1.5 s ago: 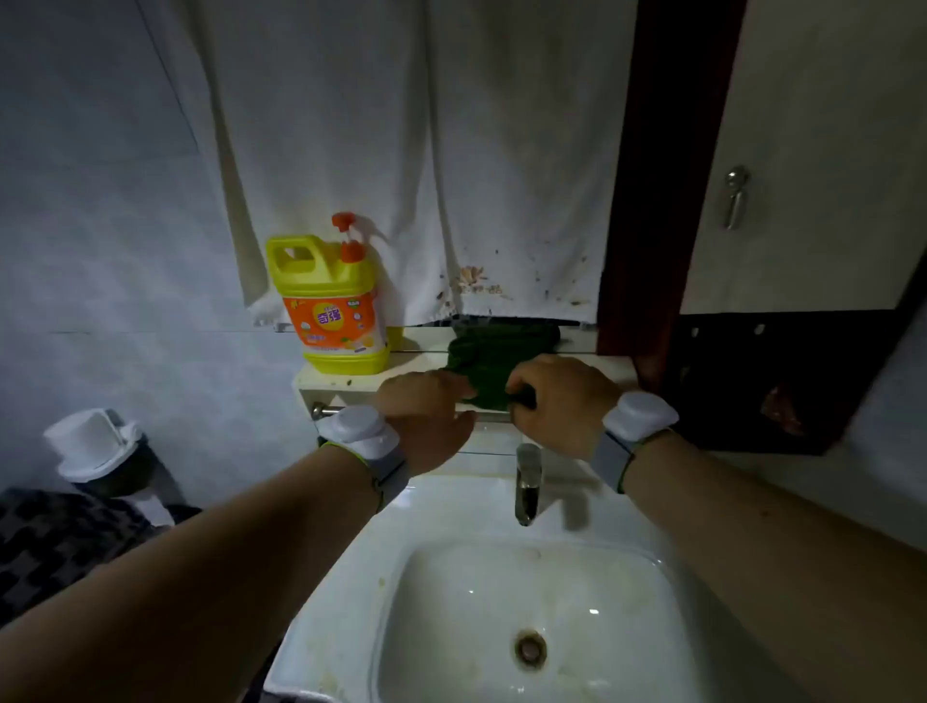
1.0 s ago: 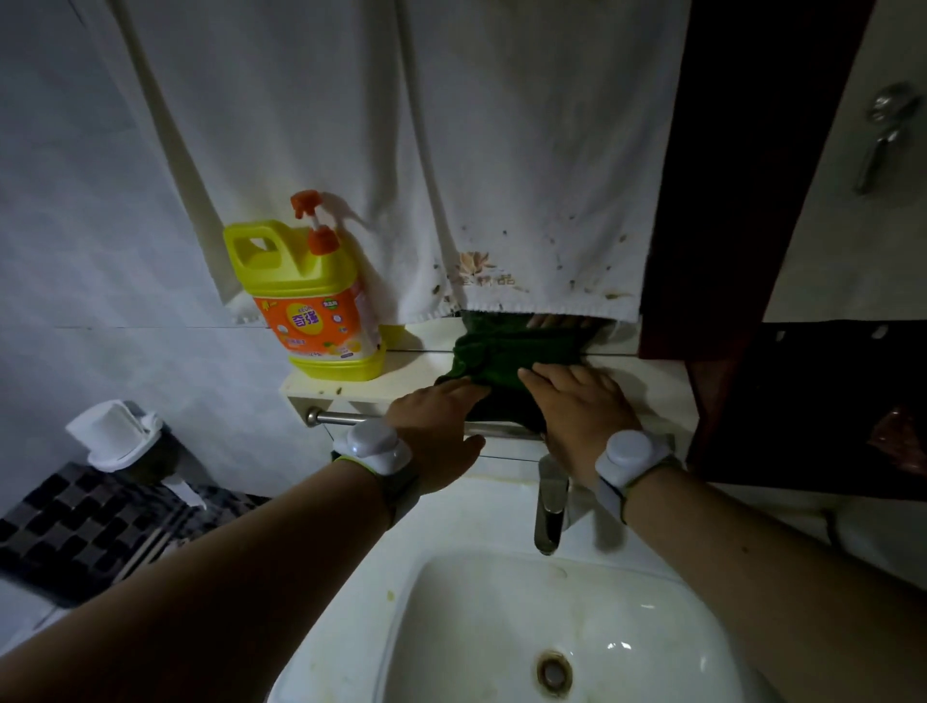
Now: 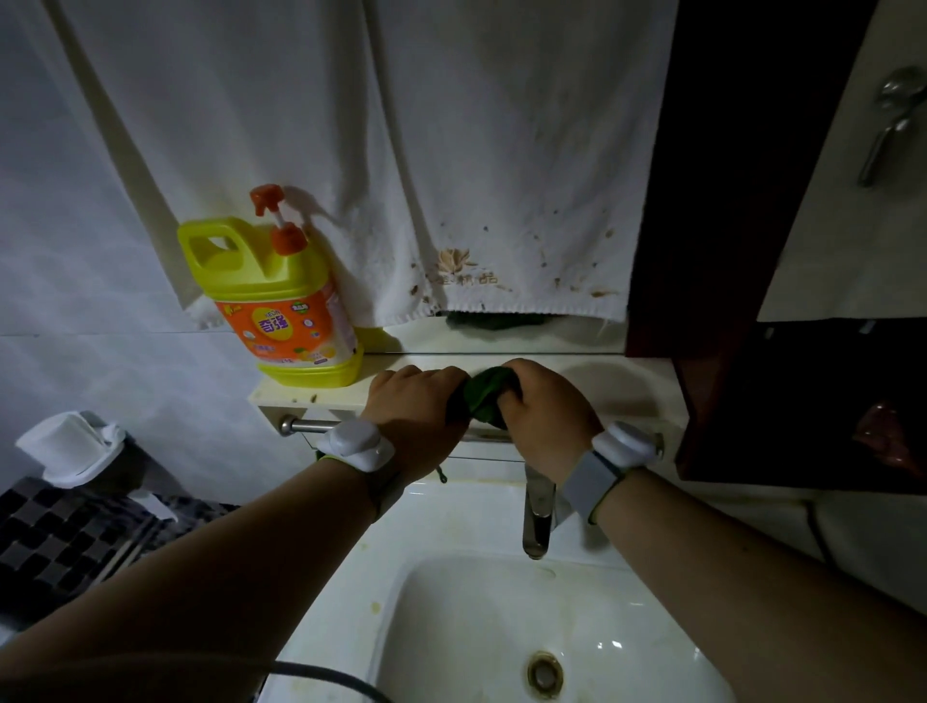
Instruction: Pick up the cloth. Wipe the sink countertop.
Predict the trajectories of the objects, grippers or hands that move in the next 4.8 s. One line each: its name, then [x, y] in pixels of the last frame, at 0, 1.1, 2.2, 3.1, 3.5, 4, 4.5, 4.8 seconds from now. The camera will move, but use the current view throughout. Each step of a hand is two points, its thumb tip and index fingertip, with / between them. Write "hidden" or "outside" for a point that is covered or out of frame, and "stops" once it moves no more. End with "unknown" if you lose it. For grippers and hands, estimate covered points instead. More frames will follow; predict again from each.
dark green cloth: [485, 394] [310, 569] [389, 542] [355, 543] [357, 541] [419, 518] [504, 530] [441, 543]
left hand: [470, 394]/[466, 392] [315, 533]/[320, 537] [325, 576]/[330, 546] [322, 554]/[304, 542] [328, 563]/[317, 533] [368, 562]/[370, 526] [386, 577]/[402, 547] [393, 574]/[406, 545]
right hand: [503, 382]/[496, 387] [333, 510]/[321, 546] [353, 572]/[365, 563] [313, 591]/[314, 536] [323, 580]/[316, 533] [388, 532]/[390, 498] [476, 538]/[494, 506] [406, 556]/[414, 523]

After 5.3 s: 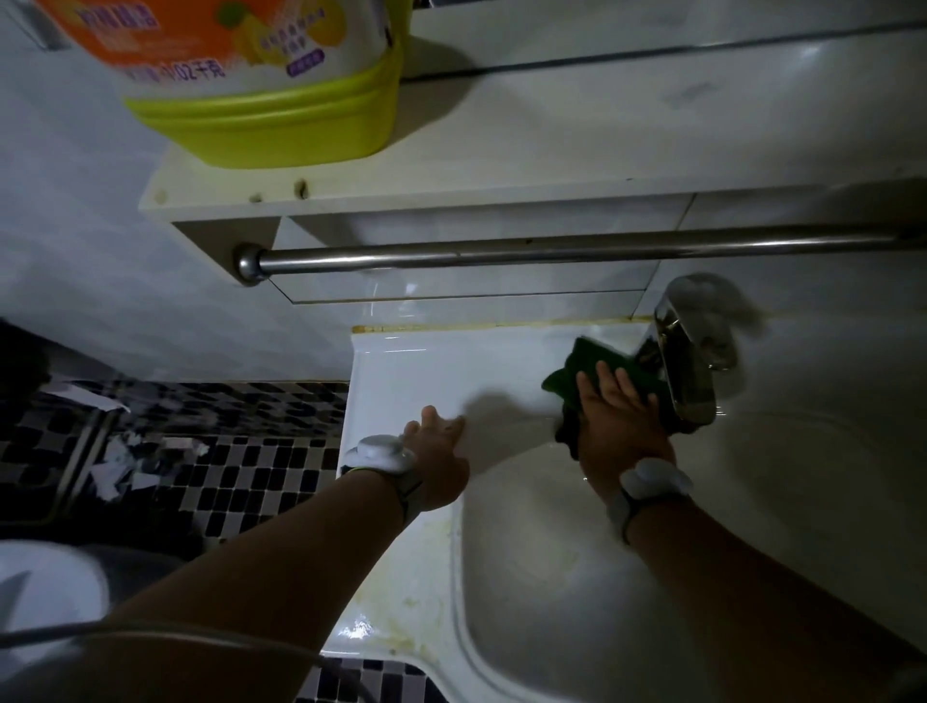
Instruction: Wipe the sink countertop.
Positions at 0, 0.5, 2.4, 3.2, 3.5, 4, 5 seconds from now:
dark green cloth: [616, 394] [472, 410] [580, 385] [579, 339] [576, 316] [597, 247] [397, 318]
left hand: [462, 458]/[462, 416] [414, 433]/[407, 449] [428, 458]/[428, 426] [418, 453]/[416, 413] [419, 459]/[421, 418] [416, 464]/[415, 413] [393, 470]/[390, 451]
right hand: [582, 417]/[585, 369] [422, 451]/[402, 425] [534, 388]/[548, 349] [606, 317]/[589, 319] [548, 333]/[599, 305] [555, 297]/[587, 226] [346, 325]/[393, 316]

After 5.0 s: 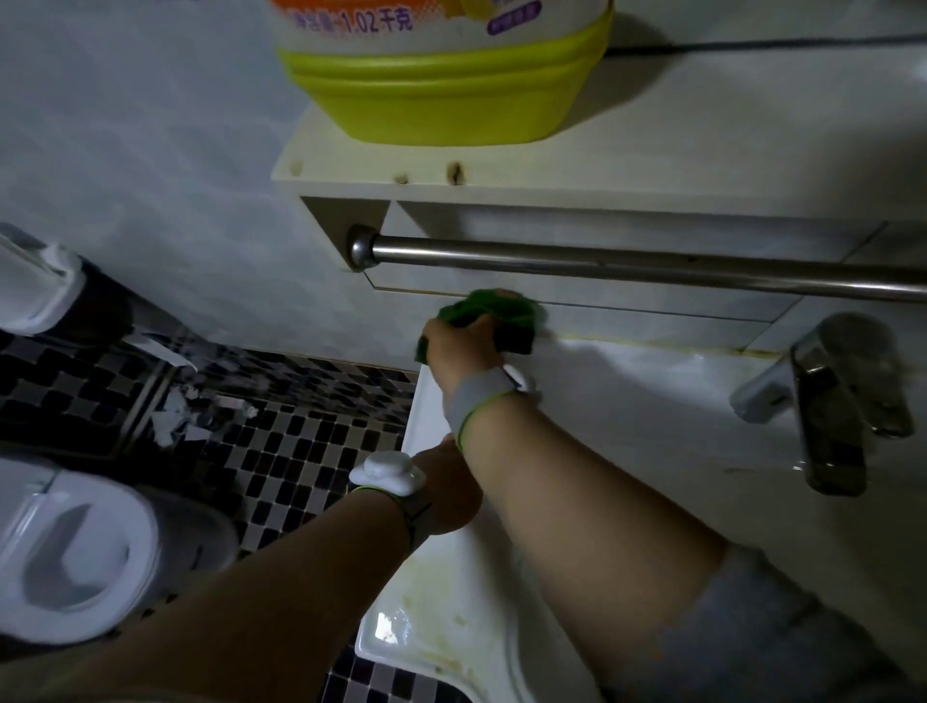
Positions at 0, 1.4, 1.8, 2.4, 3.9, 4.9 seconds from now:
dark green cloth: [484, 319] [509, 310] [713, 328] [598, 366] [463, 417] [482, 474]
left hand: [461, 479]/[455, 457] [443, 464]/[449, 415] unknown
right hand: [433, 321]/[477, 316] [477, 279]/[489, 289] [681, 296]/[701, 306] [588, 324]/[581, 329] [436, 455]/[414, 406] [450, 512]/[437, 453]

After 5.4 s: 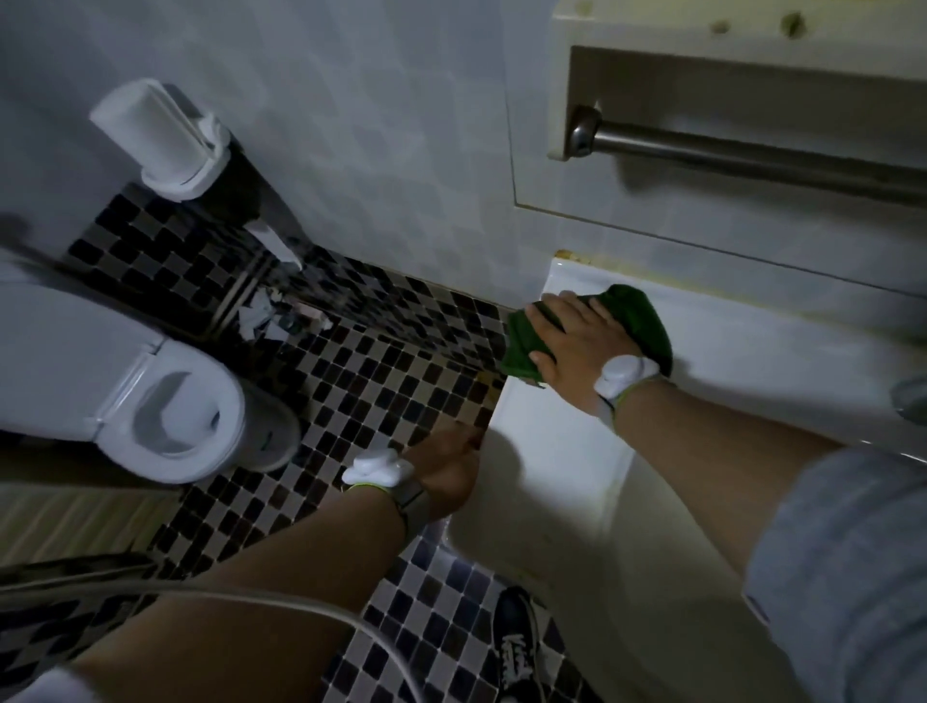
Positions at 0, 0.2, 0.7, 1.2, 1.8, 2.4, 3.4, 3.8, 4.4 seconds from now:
dark green cloth: [591, 333] [571, 360] [533, 437] [527, 466] [583, 421] [546, 540] [543, 493] [547, 557] [517, 532]
left hand: [478, 442]/[489, 433] [464, 443]/[461, 422] [456, 442]/[458, 418] [450, 457]/[436, 424] [472, 516]/[476, 456] [480, 531]/[498, 499] [460, 547]/[468, 497] [450, 562]/[473, 543] [436, 576]/[454, 530]
right hand: [536, 350]/[533, 304] [513, 364]/[511, 327] [476, 439]/[467, 418] [462, 494]/[454, 450] [552, 421]/[547, 369] [500, 550]/[506, 476] [498, 508]/[482, 448] [512, 600]/[492, 578] [481, 560]/[463, 522]

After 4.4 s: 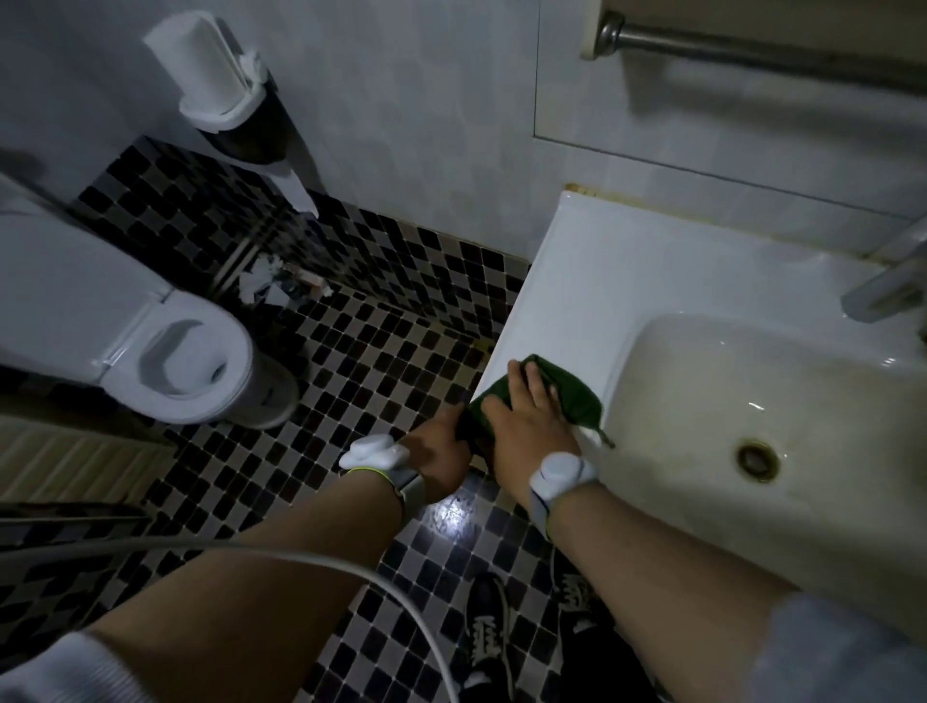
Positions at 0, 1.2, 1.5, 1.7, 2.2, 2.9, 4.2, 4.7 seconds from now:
dark green cloth: [533, 406] [607, 497] [586, 475] [630, 520] [810, 622] [738, 585] outside outside
left hand: [464, 433]/[478, 403] [514, 479]/[539, 427] [526, 496]/[552, 433] [566, 533]/[600, 467] [630, 593]/[658, 517] [659, 612]/[684, 535] [807, 685]/[889, 637] outside
right hand: [501, 429]/[486, 399] [605, 514]/[605, 446] [580, 486]/[579, 426] [629, 532]/[617, 469] [815, 658]/[797, 567] [703, 603]/[714, 530] outside outside

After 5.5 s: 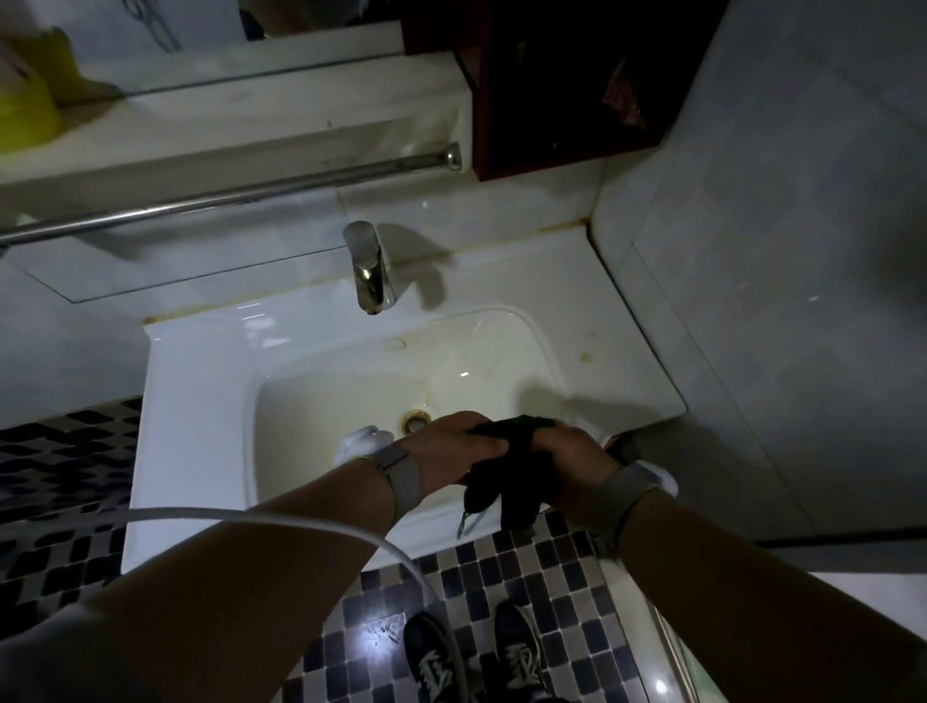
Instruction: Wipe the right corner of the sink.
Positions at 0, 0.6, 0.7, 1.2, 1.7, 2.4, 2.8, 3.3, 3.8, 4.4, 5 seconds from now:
dark green cloth: [511, 464] [507, 473] [527, 466] [618, 390] [580, 342] [634, 394] [624, 384] [625, 374] [624, 390] [581, 311] [622, 391]
left hand: [509, 445]/[502, 441] [486, 425]/[482, 423] [504, 425]/[501, 422] [557, 425]/[554, 406] [545, 410]/[542, 376] [564, 427]/[569, 383] [556, 426]/[559, 383] [556, 431]/[565, 385] [555, 416]/[564, 376] [538, 393]/[543, 348] [567, 395]/[565, 350]
right hand: [523, 445]/[493, 432] [550, 445]/[559, 449] [571, 433]/[580, 445] [581, 404]/[600, 382] [538, 363]/[571, 318] [593, 409]/[622, 366] [587, 391]/[615, 353] [591, 378]/[616, 342] [578, 396]/[620, 364] [540, 322]/[575, 283] [573, 403]/[612, 365]

